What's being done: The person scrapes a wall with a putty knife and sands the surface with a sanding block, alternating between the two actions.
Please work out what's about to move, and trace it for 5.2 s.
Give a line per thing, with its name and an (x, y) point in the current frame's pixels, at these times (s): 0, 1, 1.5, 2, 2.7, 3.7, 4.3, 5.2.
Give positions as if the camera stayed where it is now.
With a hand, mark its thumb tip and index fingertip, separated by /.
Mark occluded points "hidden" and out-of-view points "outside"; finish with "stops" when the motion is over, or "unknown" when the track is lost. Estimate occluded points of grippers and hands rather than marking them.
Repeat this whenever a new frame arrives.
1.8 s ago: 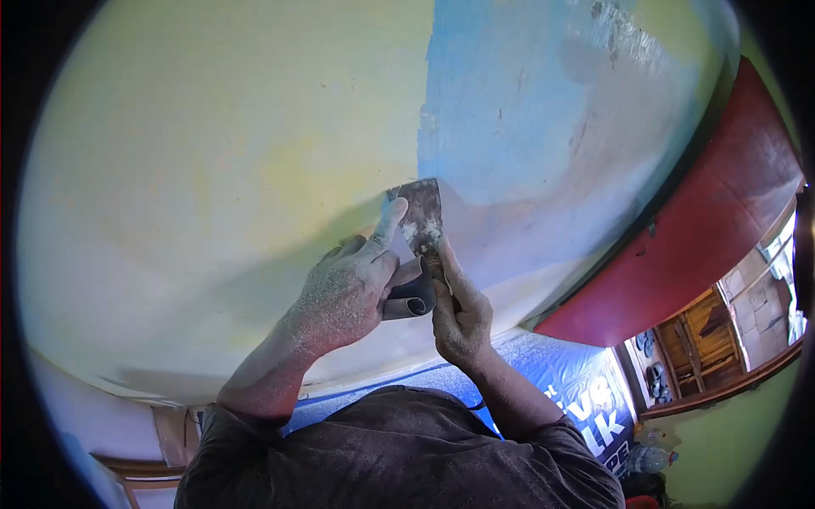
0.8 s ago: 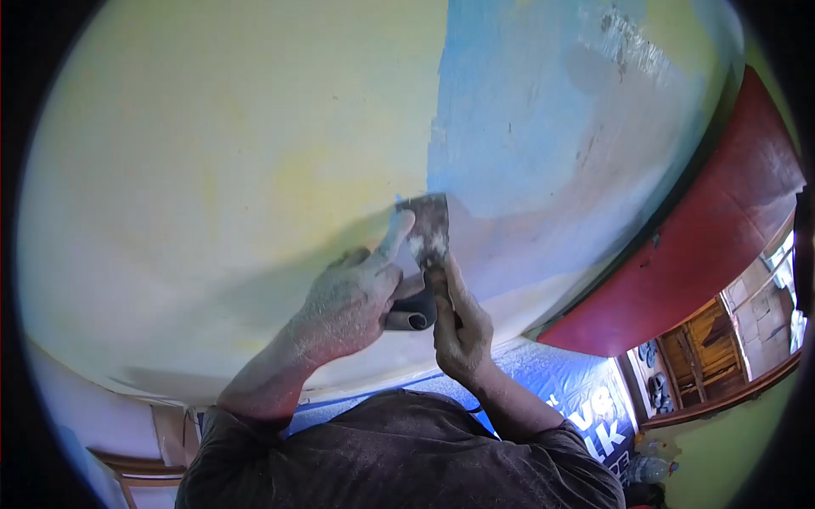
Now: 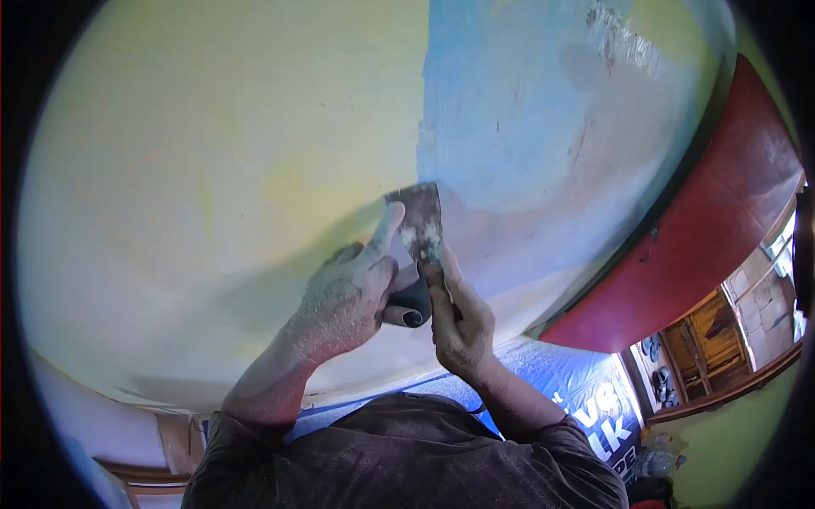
metal putty knife: (424, 238) (434, 247) (440, 248) (444, 240) (446, 235) (443, 227) (440, 232) (440, 239)
rolled brown sandpaper: (405, 302) (414, 307) (418, 304) (424, 301) (422, 294) (420, 285) (417, 292) (416, 298)
left hand: (406, 308)/(384, 275) (396, 308)/(390, 284) (408, 304)/(396, 281) (409, 303)/(397, 286) (402, 289)/(396, 279) (397, 277)/(394, 277) (397, 280)/(392, 281) (388, 288)/(388, 288)
right hand: (434, 296)/(444, 247) (445, 297)/(450, 253) (447, 297)/(452, 258) (456, 293)/(462, 251) (456, 286)/(463, 243) (457, 280)/(463, 236) (453, 286)/(462, 240) (450, 288)/(458, 244)

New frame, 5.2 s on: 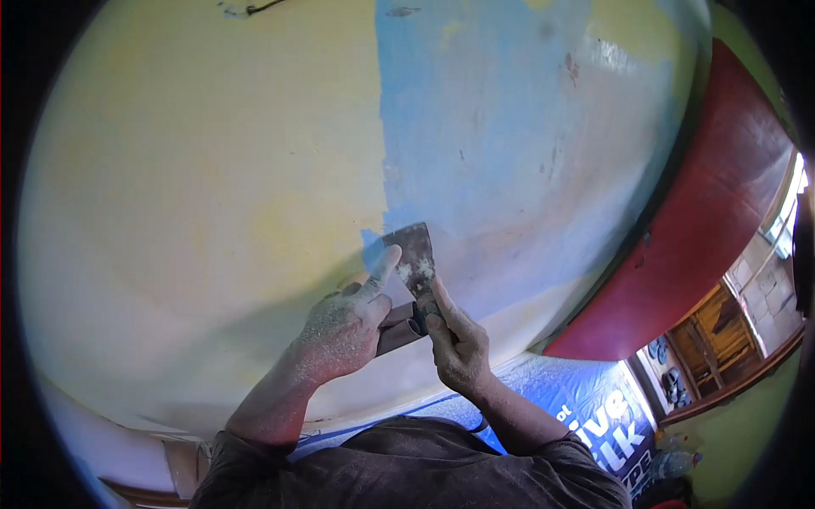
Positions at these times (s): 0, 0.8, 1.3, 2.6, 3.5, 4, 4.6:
metal putty knife: (418, 271) (419, 270) (457, 328) (428, 381) (478, 390) (483, 390) (492, 383)
rolled brown sandpaper: (399, 328) (399, 326) (404, 374) (386, 405) (361, 287) (411, 234) (438, 166)
left hand: (371, 320)/(372, 319) (373, 320)/(371, 318) (397, 365)/(400, 363) (376, 406)/(380, 398) (380, 262)/(363, 255) (400, 215)/(434, 173) (431, 150)/(470, 105)
right hand: (430, 317)/(435, 275) (434, 320)/(434, 280) (464, 356)/(471, 325) (412, 402)/(420, 401) (460, 421)/(468, 405) (472, 418)/(477, 405) (480, 413)/(486, 400)

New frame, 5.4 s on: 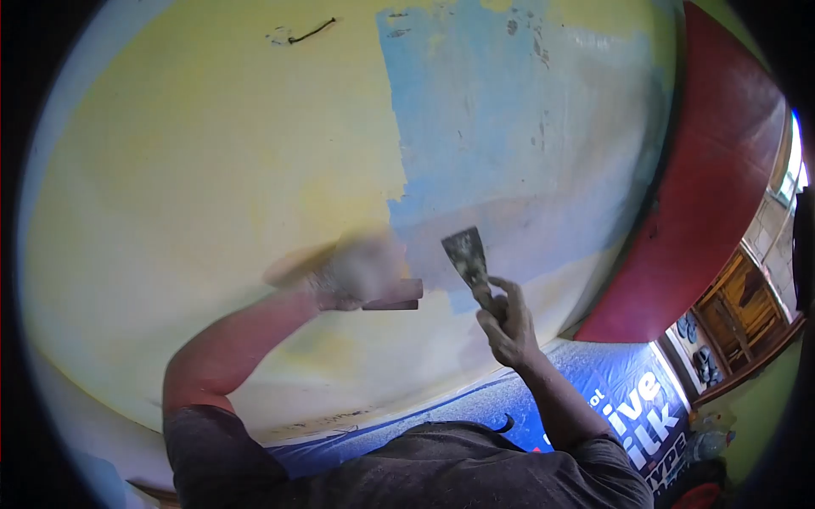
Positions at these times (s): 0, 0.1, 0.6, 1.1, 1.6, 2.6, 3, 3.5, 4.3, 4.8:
metal putty knife: (475, 275) (461, 249) (431, 233) (431, 231) (427, 227) (423, 225) (422, 227) (419, 224) (416, 230) (417, 223)
rolled brown sandpaper: (395, 294) (382, 282) (374, 269) stops
left hand: (380, 282)/(394, 258) (369, 264)/(382, 241) (369, 254)/(390, 237) (367, 258)/(390, 235) (366, 257)/(388, 233) (364, 252)/(376, 232) (365, 253)/(377, 230) (361, 255)/(368, 235) (358, 256)/(366, 238) (360, 257)/(360, 242)
right hand: (485, 311)/(491, 278) (469, 292)/(475, 256) (445, 272)/(442, 240) (442, 272)/(440, 240) (438, 270)/(436, 239) (432, 264)/(429, 231) (432, 264)/(428, 231) (428, 266)/(426, 232) (424, 272)/(425, 237) (423, 264)/(423, 227)

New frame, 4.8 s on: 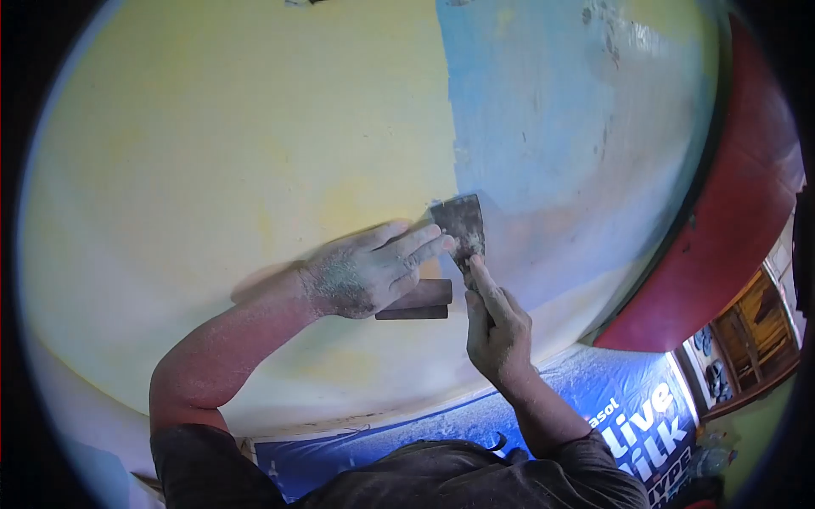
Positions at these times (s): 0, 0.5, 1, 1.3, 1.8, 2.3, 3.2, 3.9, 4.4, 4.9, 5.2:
metal putty knife: (467, 246) (465, 239) (482, 254) (483, 251) (486, 245) (490, 237) (492, 216) (494, 208) (495, 238) (489, 227) (489, 221)
rolled brown sandpaper: (416, 299) (420, 297) (419, 296) (420, 296) (420, 296) (422, 296) (422, 295) (423, 292) (383, 275) stops
left hand: (395, 284)/(396, 265) (394, 283)/(400, 266) (400, 279)/(403, 259) (402, 277)/(414, 252) (405, 276)/(416, 251) (405, 277)/(417, 252) (405, 279)/(414, 258) (403, 277)/(418, 252) (372, 255)/(402, 229) stops
right hand: (471, 295)/(476, 253) (474, 294)/(478, 252) (487, 298)/(501, 254) (491, 298)/(501, 254) (494, 291)/(505, 245) (501, 283)/(509, 242) (502, 271)/(516, 224) (505, 257)/(514, 215) (501, 281)/(504, 243) (499, 277)/(499, 238) (498, 269)/(499, 231)

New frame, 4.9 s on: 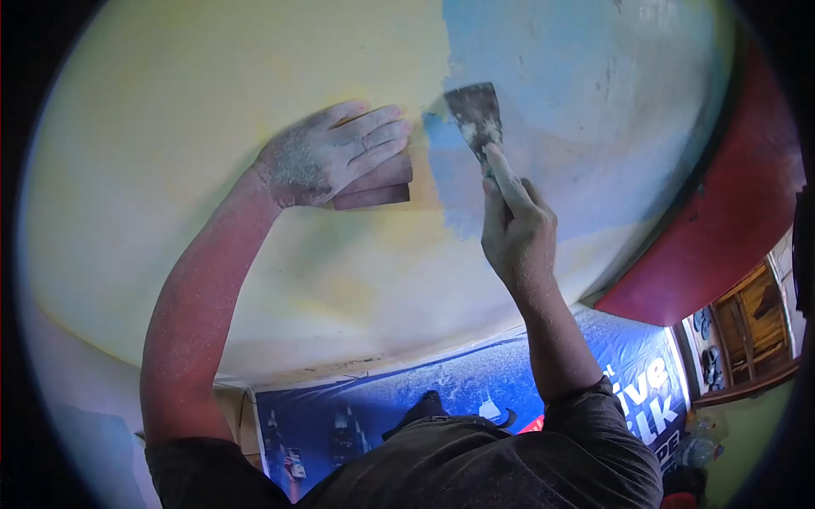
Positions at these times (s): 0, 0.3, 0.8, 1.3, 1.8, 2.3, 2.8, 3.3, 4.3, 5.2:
metal putty knife: (483, 137) (482, 128) (483, 155) (483, 162) (480, 151) (483, 162) (481, 151) (475, 131) (482, 154) (471, 171)
right hand: (493, 190)/(493, 149) (492, 178)/(492, 138) (493, 199)/(491, 164) (493, 203)/(491, 172) (489, 198)/(486, 167) (492, 201)/(487, 168) (490, 196)/(487, 163) (487, 184)/(485, 147) (491, 202)/(490, 169) (478, 213)/(476, 179)

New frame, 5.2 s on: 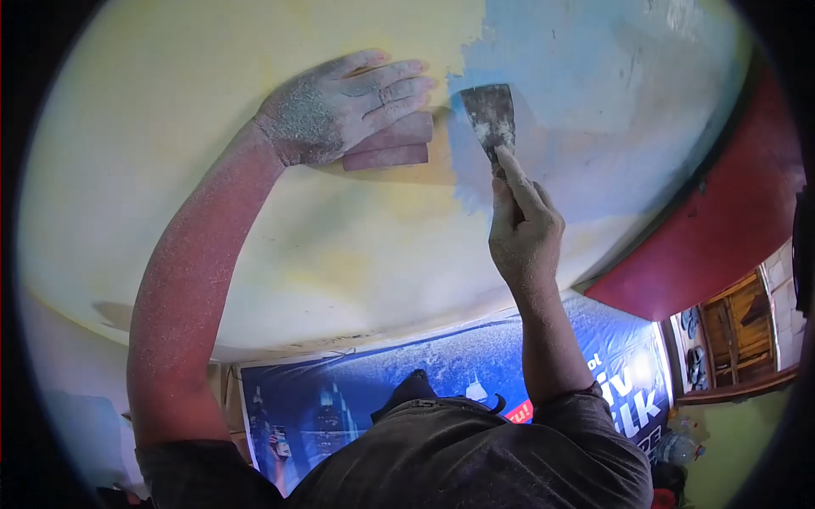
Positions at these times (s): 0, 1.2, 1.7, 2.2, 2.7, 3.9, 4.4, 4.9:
metal putty knife: (497, 137) (490, 111) (490, 110) (493, 103) (498, 124) (500, 121) (499, 106) (492, 103)
right hand: (501, 182)/(502, 147) (494, 162)/(497, 123) (494, 157)/(496, 119) (498, 158)/(501, 119) (503, 168)/(505, 132) (507, 162)/(508, 127) (505, 157)/(508, 117) (501, 154)/(501, 116)

